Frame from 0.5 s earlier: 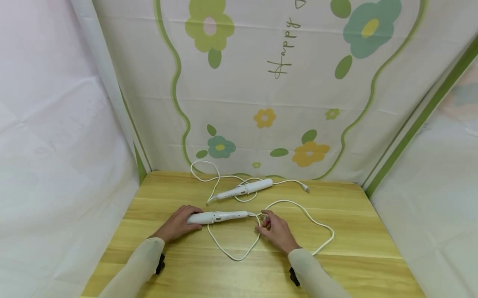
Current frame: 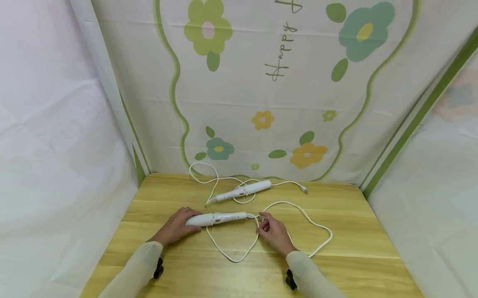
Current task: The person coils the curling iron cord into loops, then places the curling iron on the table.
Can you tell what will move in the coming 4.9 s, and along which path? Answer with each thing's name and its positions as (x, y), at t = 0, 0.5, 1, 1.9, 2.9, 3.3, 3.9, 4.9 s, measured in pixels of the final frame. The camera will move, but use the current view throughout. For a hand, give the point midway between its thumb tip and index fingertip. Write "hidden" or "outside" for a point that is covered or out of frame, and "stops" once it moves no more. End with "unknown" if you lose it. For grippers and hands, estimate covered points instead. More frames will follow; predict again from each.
white curling iron with cord: (213, 219) (214, 216) (219, 211) (223, 208) (218, 203) (217, 199) (214, 190) (208, 185)
left hand: (200, 223) (201, 220) (204, 217) (207, 216) (200, 211) (197, 206) (195, 198) (190, 195)
right hand: (258, 223) (261, 224) (269, 216) (276, 206) (275, 204) (270, 208) (260, 216) (269, 206)

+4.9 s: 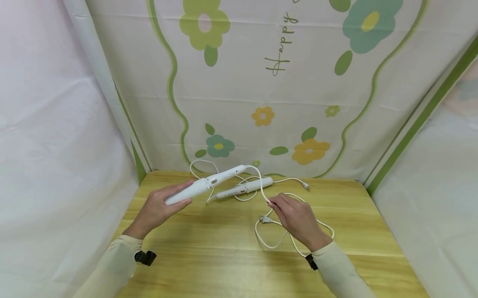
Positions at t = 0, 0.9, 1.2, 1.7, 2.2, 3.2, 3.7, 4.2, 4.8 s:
white curling iron with cord: (207, 184) (219, 211) (218, 215) (216, 199) (219, 194) (209, 180) (217, 207) (217, 223) (222, 219)
left hand: (189, 194) (200, 215) (198, 217) (194, 204) (200, 204) (191, 195) (198, 214) (197, 226) (201, 221)
right hand: (269, 205) (257, 196) (258, 197) (254, 209) (251, 214) (257, 210) (265, 203) (266, 196) (262, 201)

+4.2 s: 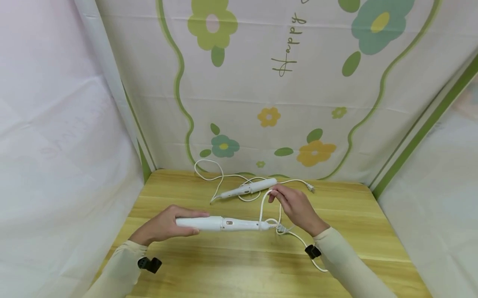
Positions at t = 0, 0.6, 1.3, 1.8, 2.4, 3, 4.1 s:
white curling iron with cord: (222, 223) (227, 219) (224, 197) (226, 196) (222, 184) (220, 193) (228, 224)
left hand: (202, 226) (206, 221) (202, 204) (206, 206) (203, 197) (201, 203) (209, 227)
right hand: (272, 197) (267, 202) (260, 218) (258, 217) (262, 213) (266, 215) (251, 201)

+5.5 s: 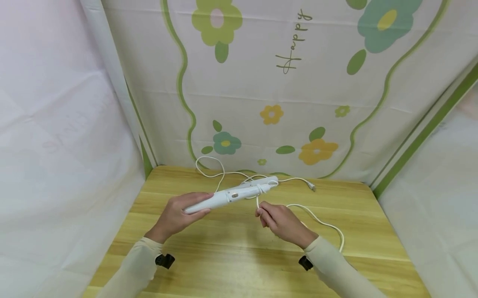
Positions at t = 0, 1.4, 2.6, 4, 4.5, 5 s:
white curling iron with cord: (227, 197) (225, 213) (225, 204) (220, 203) (222, 227) (223, 226)
left hand: (209, 207) (207, 218) (204, 209) (203, 209) (203, 226) (202, 222)
right hand: (257, 217) (260, 212) (250, 217) (262, 211) (259, 206) (254, 211)

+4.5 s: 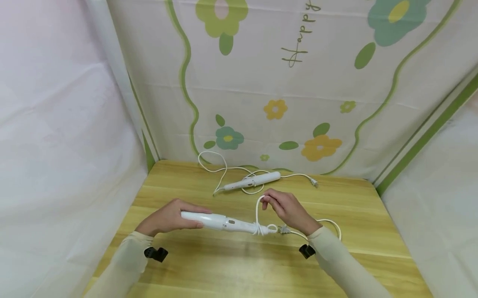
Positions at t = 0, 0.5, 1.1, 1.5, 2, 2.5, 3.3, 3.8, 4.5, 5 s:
white curling iron with cord: (225, 223) (226, 221) (223, 195) (227, 194) (224, 184) (220, 182) (224, 213) (227, 226) (224, 208) (227, 201)
left hand: (206, 221) (205, 218) (202, 200) (208, 204) (204, 196) (200, 194) (206, 217) (206, 226) (202, 209) (206, 207)
right hand: (263, 202) (257, 207) (251, 216) (253, 214) (255, 210) (258, 210) (262, 204) (259, 210) (253, 219) (253, 214)

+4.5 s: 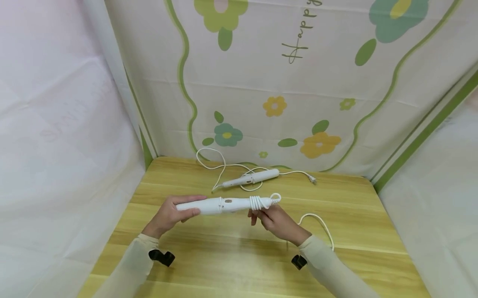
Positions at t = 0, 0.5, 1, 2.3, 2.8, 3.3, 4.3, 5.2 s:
white curling iron with cord: (223, 205) (226, 199) (226, 189) (226, 219) (225, 222) (224, 206) (220, 183) (227, 210)
left hand: (201, 207) (204, 205) (206, 200) (208, 222) (204, 221) (203, 209) (200, 194) (209, 217)
right hand: (252, 217) (252, 212) (250, 211) (259, 206) (256, 211) (252, 212) (250, 207) (257, 209)

